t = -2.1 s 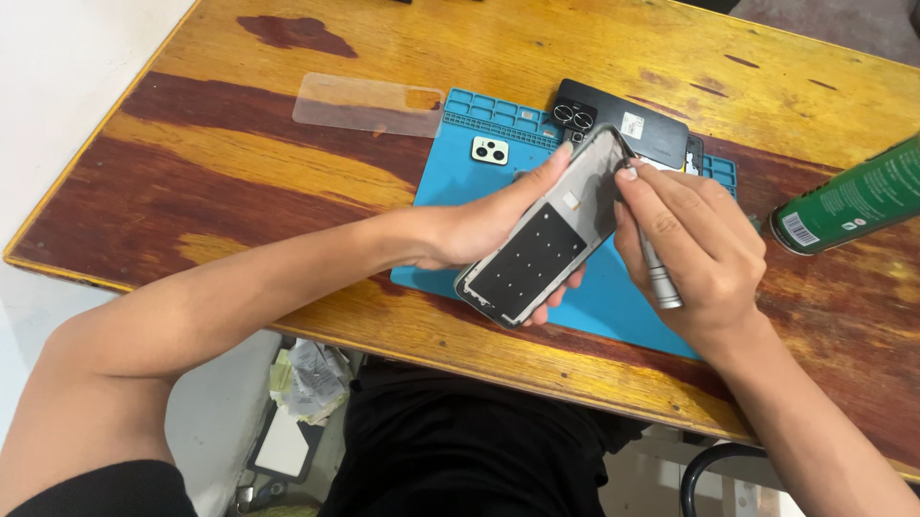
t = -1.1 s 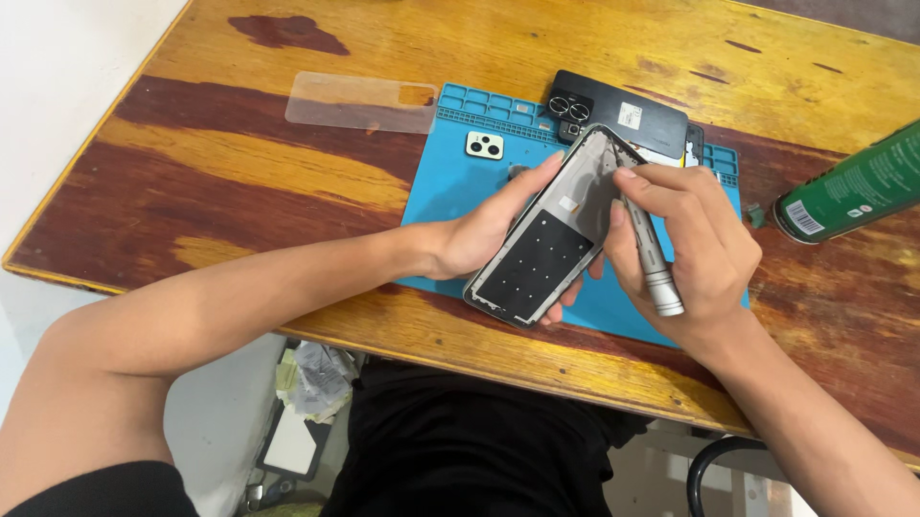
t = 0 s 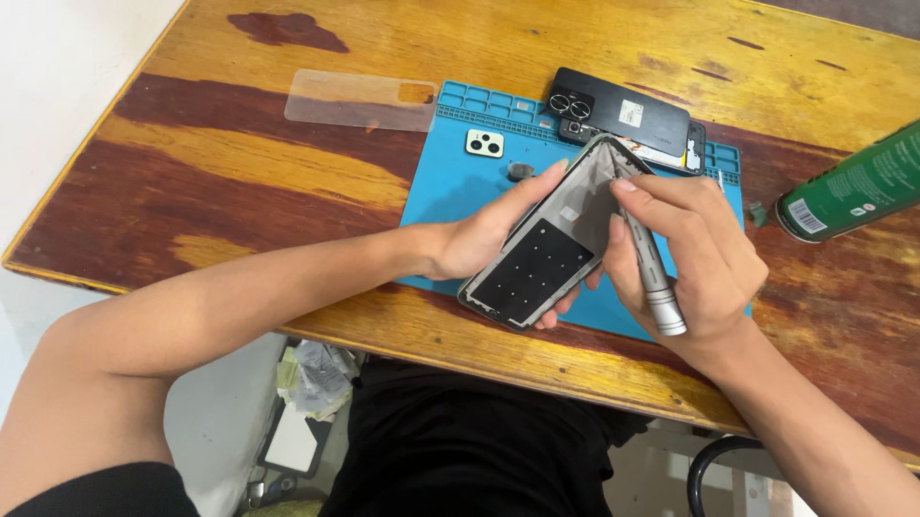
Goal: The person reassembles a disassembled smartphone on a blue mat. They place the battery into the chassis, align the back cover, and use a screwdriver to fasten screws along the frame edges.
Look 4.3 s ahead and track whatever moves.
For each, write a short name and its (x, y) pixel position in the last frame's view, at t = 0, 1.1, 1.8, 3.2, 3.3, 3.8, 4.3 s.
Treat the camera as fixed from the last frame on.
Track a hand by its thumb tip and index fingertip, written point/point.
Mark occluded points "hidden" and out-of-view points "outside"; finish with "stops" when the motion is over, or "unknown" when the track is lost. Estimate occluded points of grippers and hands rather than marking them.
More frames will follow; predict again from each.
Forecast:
gray smartphone chassis frame: (555, 231) (556, 233) (562, 206) (551, 196) stops
silver precision screwdriver: (645, 258) (640, 263) (563, 311) (667, 223) (680, 209) (654, 205) (655, 206)
left hand: (552, 157)/(593, 288) (549, 160)/(587, 288) (530, 145)/(603, 183) (518, 126)/(606, 209) (516, 122)/(603, 212) stops
right hand: (617, 211)/(627, 190) (603, 220)/(614, 197) (528, 286)/(522, 261) (643, 179)/(653, 150) (656, 168)/(664, 140) (632, 171)/(636, 144) (633, 172)/(636, 145)

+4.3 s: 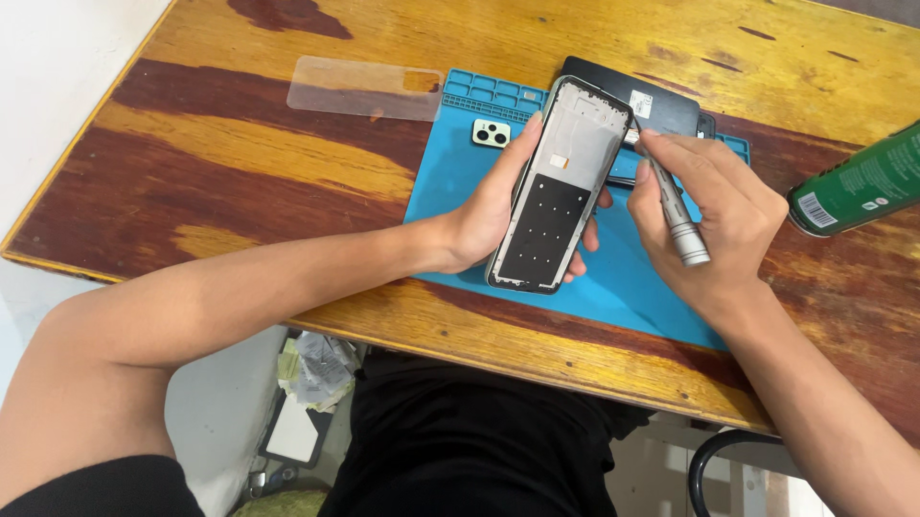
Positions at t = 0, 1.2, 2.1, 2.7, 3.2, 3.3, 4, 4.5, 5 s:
silver precision screwdriver: (668, 197) (664, 237) (648, 248) (658, 244) (653, 243) (655, 245) (658, 245) (633, 265) (618, 270)
left hand: (528, 111)/(609, 205) (535, 121)/(589, 197) (543, 120)/(591, 201) (541, 124)/(587, 205) (546, 116)/(588, 207) (545, 118)/(588, 208) (545, 127)/(589, 207) stops
right hand: (646, 162)/(651, 134) (634, 199)/(624, 200) (610, 234)/(602, 248) (617, 229)/(608, 239) (614, 227)/(608, 239) (616, 229)/(608, 240) (618, 230)/(610, 241) (602, 251)/(594, 262) (588, 261)/(580, 276)

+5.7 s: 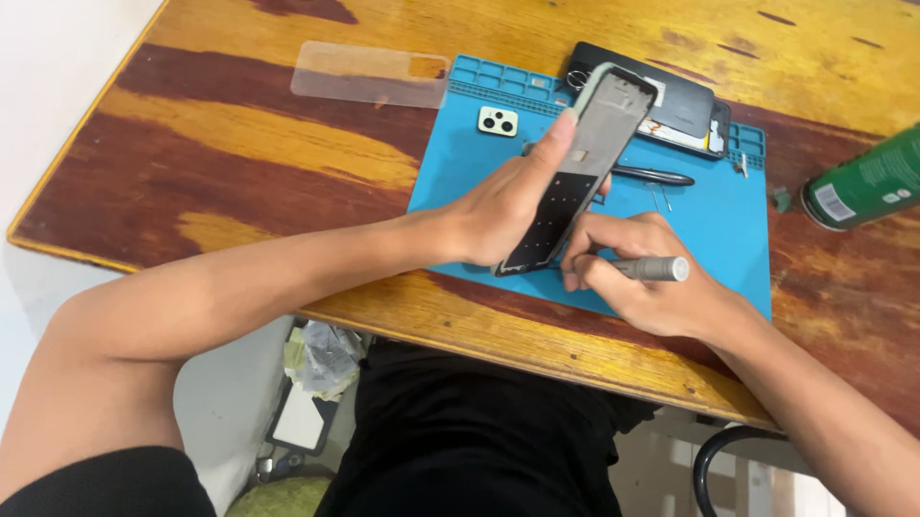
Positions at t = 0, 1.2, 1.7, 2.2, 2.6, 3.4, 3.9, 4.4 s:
silver precision screwdriver: (620, 267) (621, 273) (614, 277) (625, 268) (611, 283) (630, 279) (621, 286) (621, 289)
left hand: (554, 117)/(599, 198) (553, 123)/(599, 192) (550, 122)/(599, 194) (553, 124)/(597, 196) (556, 128)/(607, 190) (547, 136)/(617, 209) (542, 129)/(609, 207) (544, 129)/(607, 211)
right hand: (588, 262)/(582, 274) (588, 264)/(578, 275) (582, 272)/(572, 279) (586, 262)/(574, 276) (580, 281)/(569, 291) (593, 284)/(596, 278) (585, 293)/(590, 287) (586, 304)/(592, 296)

